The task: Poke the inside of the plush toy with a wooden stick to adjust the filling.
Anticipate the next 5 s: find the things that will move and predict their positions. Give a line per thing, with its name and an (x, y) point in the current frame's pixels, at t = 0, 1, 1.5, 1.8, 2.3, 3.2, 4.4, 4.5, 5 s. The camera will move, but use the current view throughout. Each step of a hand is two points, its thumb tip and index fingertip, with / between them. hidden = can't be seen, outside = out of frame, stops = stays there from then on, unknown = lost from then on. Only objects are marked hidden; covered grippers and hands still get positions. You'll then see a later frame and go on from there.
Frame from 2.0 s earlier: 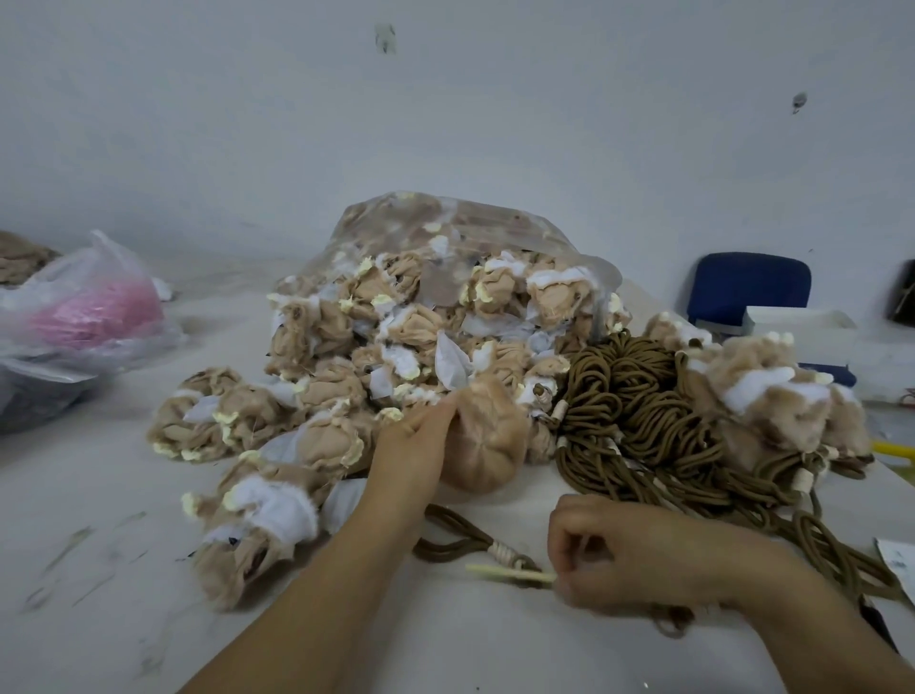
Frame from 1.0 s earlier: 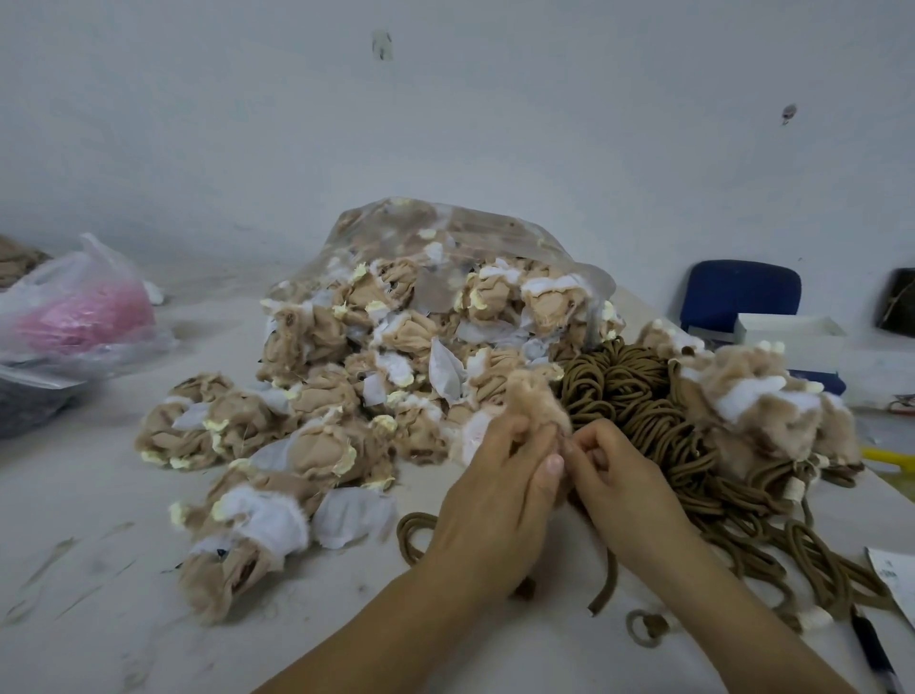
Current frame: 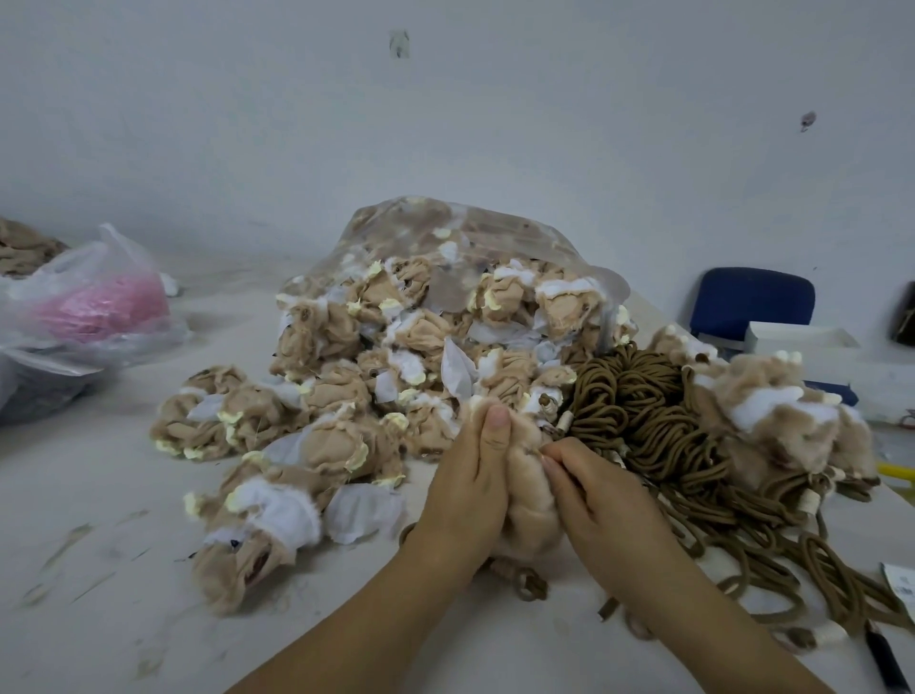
tan and white plush toy: (520, 484) (533, 505) (510, 483) (531, 500) (526, 501) (507, 512) (525, 482) (525, 488) (528, 495)
thin wooden stick: hidden hidden (541, 461) hidden hidden (625, 506) hidden hidden hidden
left hand: (499, 405)/(527, 436) (531, 420)/(551, 448) (476, 410)/(500, 423) (518, 416)/(537, 444) (499, 407)/(521, 460) (509, 421)/(504, 463) (553, 451)/(547, 432) (553, 451)/(549, 436) (527, 434)/(529, 450)
right hand: (536, 463)/(539, 487) (537, 462)/(536, 482) (543, 469)/(537, 484) (537, 464)/(539, 482) (536, 468)/(550, 496) (558, 479)/(604, 527) (566, 452)/(567, 501) (566, 456)/(568, 498) (568, 464)/(581, 498)

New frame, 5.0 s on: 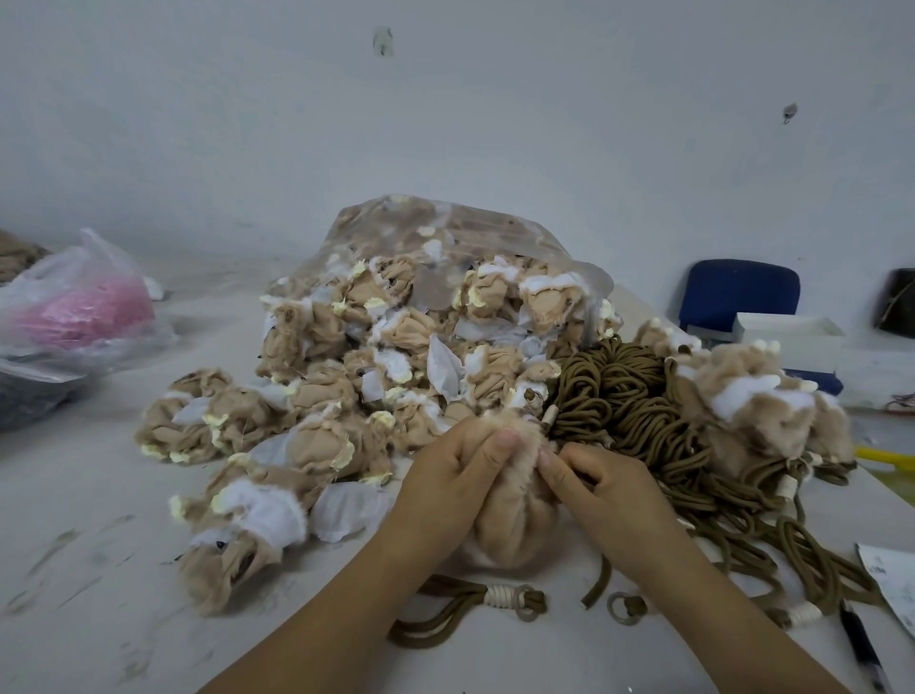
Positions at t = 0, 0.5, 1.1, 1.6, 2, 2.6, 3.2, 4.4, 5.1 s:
tan and white plush toy: (510, 489) (531, 516) (522, 500) (517, 493) (494, 472) (509, 483) (507, 482) (493, 433) (514, 424)
thin wooden stick: hidden hidden (632, 505) (626, 508) (623, 506) (618, 503) hidden (598, 489) hidden
left hand: (507, 429)/(511, 445) (545, 440)/(559, 471) (532, 445)/(524, 493) (490, 421)/(512, 459) (464, 410)/(488, 440) (481, 409)/(511, 447) (481, 415)/(498, 442) (449, 398)/(508, 418) (473, 402)/(489, 385)
right hand: (548, 457)/(563, 491) (546, 436)/(559, 507) (566, 435)/(564, 494) (553, 440)/(538, 482) (523, 462)/(523, 484) (526, 455)/(529, 482) (521, 459)/(518, 477) (520, 475)/(519, 484) (528, 478)/(538, 493)

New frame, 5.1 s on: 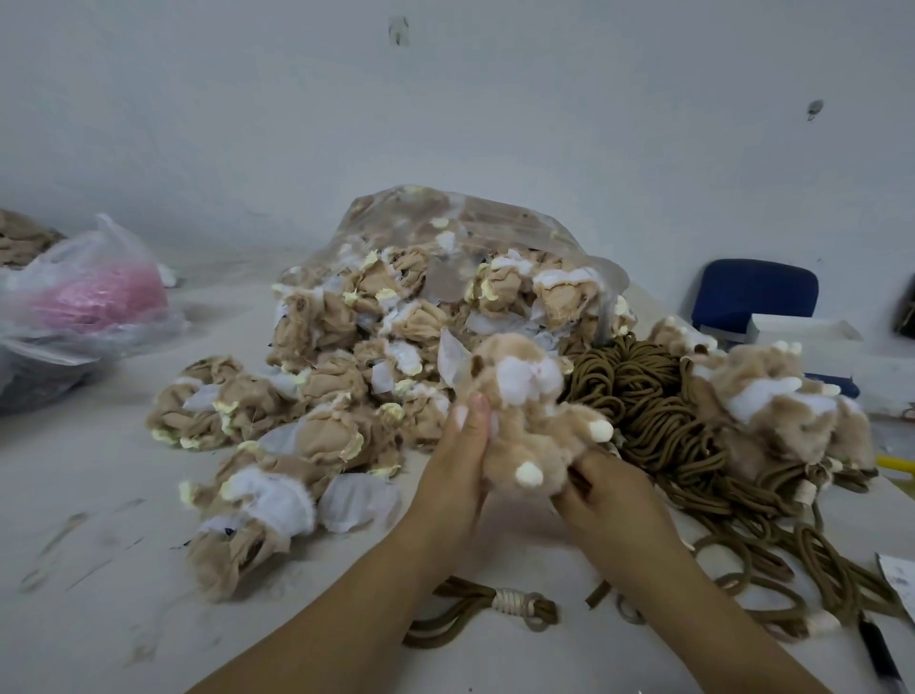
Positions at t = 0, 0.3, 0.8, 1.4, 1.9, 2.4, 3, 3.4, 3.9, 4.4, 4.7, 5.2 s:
tan and white plush toy: (526, 418) (499, 396) (523, 403) (520, 442) (512, 403) (511, 397) (511, 400) (515, 403) (507, 402) (515, 396) (532, 400) (516, 398)
left hand: (486, 394)/(501, 378) (458, 381)/(471, 360) (491, 404)/(500, 389) (521, 427)/(517, 394) (520, 428)/(523, 378) (510, 418)/(521, 374) (506, 420)/(518, 376) (517, 419)/(517, 378) (490, 394)/(514, 377) (507, 417)/(555, 406) (508, 394)/(516, 358) (499, 397)/(490, 384)
right hand: (539, 473)/(549, 488) (549, 459)/(562, 492) (546, 458)/(537, 474) (541, 474)/(549, 485) (547, 462)/(564, 488) (559, 456)/(563, 483) (549, 460)/(554, 482) (540, 457)/(553, 489) (544, 463)/(550, 485) (533, 455)/(545, 487) (560, 442)/(550, 465) (564, 444)/(566, 473)

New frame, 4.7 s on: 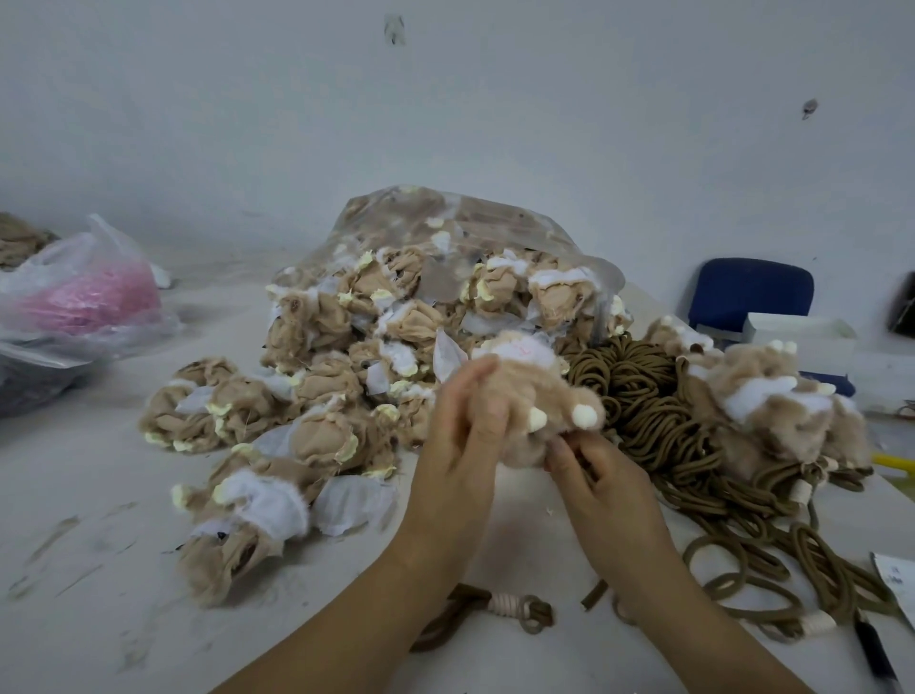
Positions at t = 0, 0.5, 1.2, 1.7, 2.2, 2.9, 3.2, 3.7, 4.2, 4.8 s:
tan and white plush toy: (526, 401) (510, 399) (503, 394) (515, 421) (526, 421) (518, 407) (519, 404) (518, 408) (524, 419) (509, 415)
left hand: (502, 395)/(509, 358) (493, 398)/(485, 385) (492, 398)/(489, 388) (488, 401)/(485, 407) (488, 397)/(488, 407) (471, 385)/(484, 390) (477, 392)/(487, 393) (498, 386)/(503, 376) (507, 397)/(520, 391) (481, 376)/(492, 371)
right hand: (554, 443)/(545, 466) (559, 445)/(561, 474) (551, 449)/(556, 479) (549, 446)/(550, 481) (544, 446)/(540, 466) (556, 446)/(556, 470) (558, 442)/(560, 472) (545, 450)/(545, 473) (537, 453)/(547, 485) (544, 451)/(536, 472)

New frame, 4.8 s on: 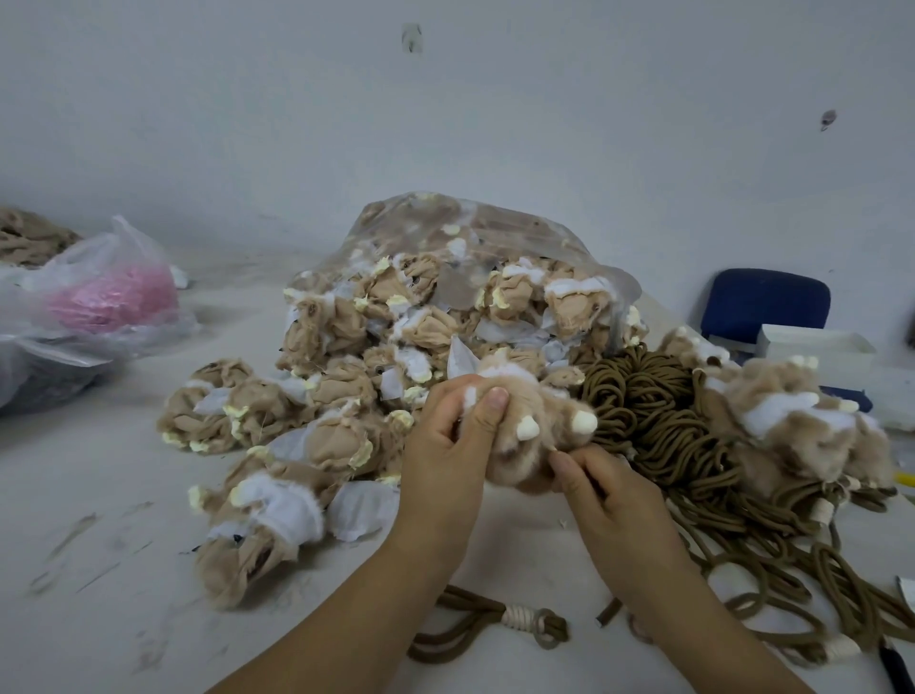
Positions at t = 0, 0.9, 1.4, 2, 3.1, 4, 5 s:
tan and white plush toy: (529, 426) (524, 433) (528, 442) (538, 438) (517, 447) (533, 459) (523, 459)
left hand: (502, 386)/(512, 381) (503, 397)/(512, 389) (513, 407)/(526, 397) (501, 400)/(535, 408) (502, 408)/(516, 417) (522, 426)/(525, 447) (506, 398)/(514, 429)
right hand: (563, 463)/(553, 484) (560, 465)/(550, 485) (545, 468)/(551, 497) (553, 459)/(544, 498) (536, 474)/(548, 504) (551, 475)/(559, 501) (572, 450)/(557, 455)

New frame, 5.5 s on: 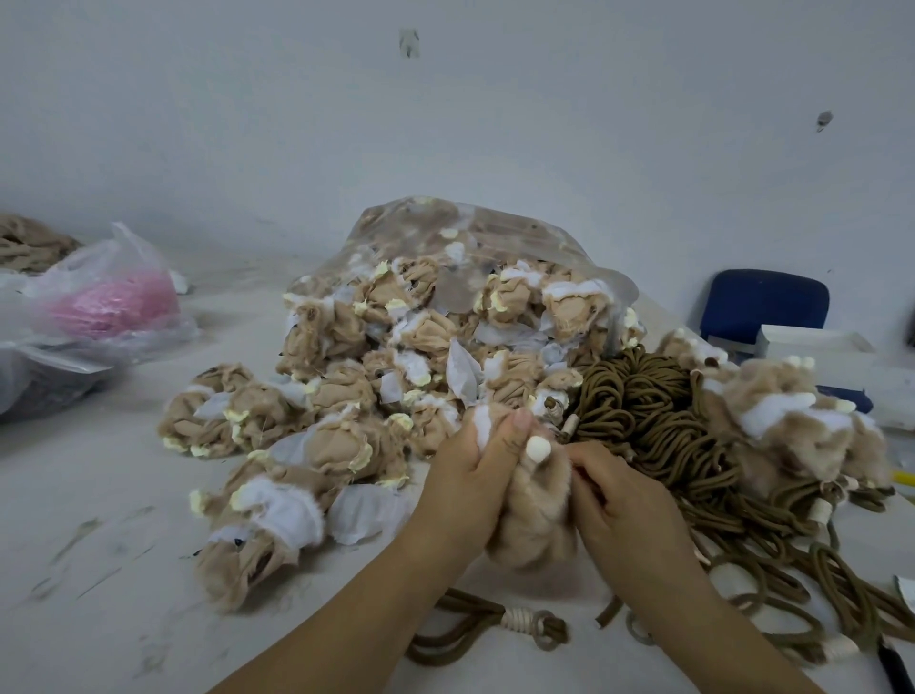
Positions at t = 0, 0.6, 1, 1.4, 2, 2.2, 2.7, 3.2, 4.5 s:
tan and white plush toy: (530, 489) (524, 477) (497, 460) (500, 467) (494, 453) (498, 465) (496, 454) (507, 451) (528, 444)
thin wooden stick: (648, 494) (649, 492) (586, 449) (583, 448) (574, 451) (577, 455) (552, 458) hidden hidden
left hand: (524, 410)/(550, 439) (499, 403)/(525, 430) (468, 389)/(493, 415) (478, 377)/(508, 416) (459, 376)/(486, 409) (468, 382)/(500, 420) (479, 384)/(481, 396) (458, 393)/(482, 412) (492, 422)/(508, 417)
right hand: (558, 462)/(544, 461) (562, 461)/(552, 464) (584, 446)/(565, 440) (596, 450)/(580, 441) (581, 452)/(564, 464) (587, 455)/(572, 470) (561, 469)/(555, 487) (560, 470)/(552, 485) (591, 463)/(590, 485)

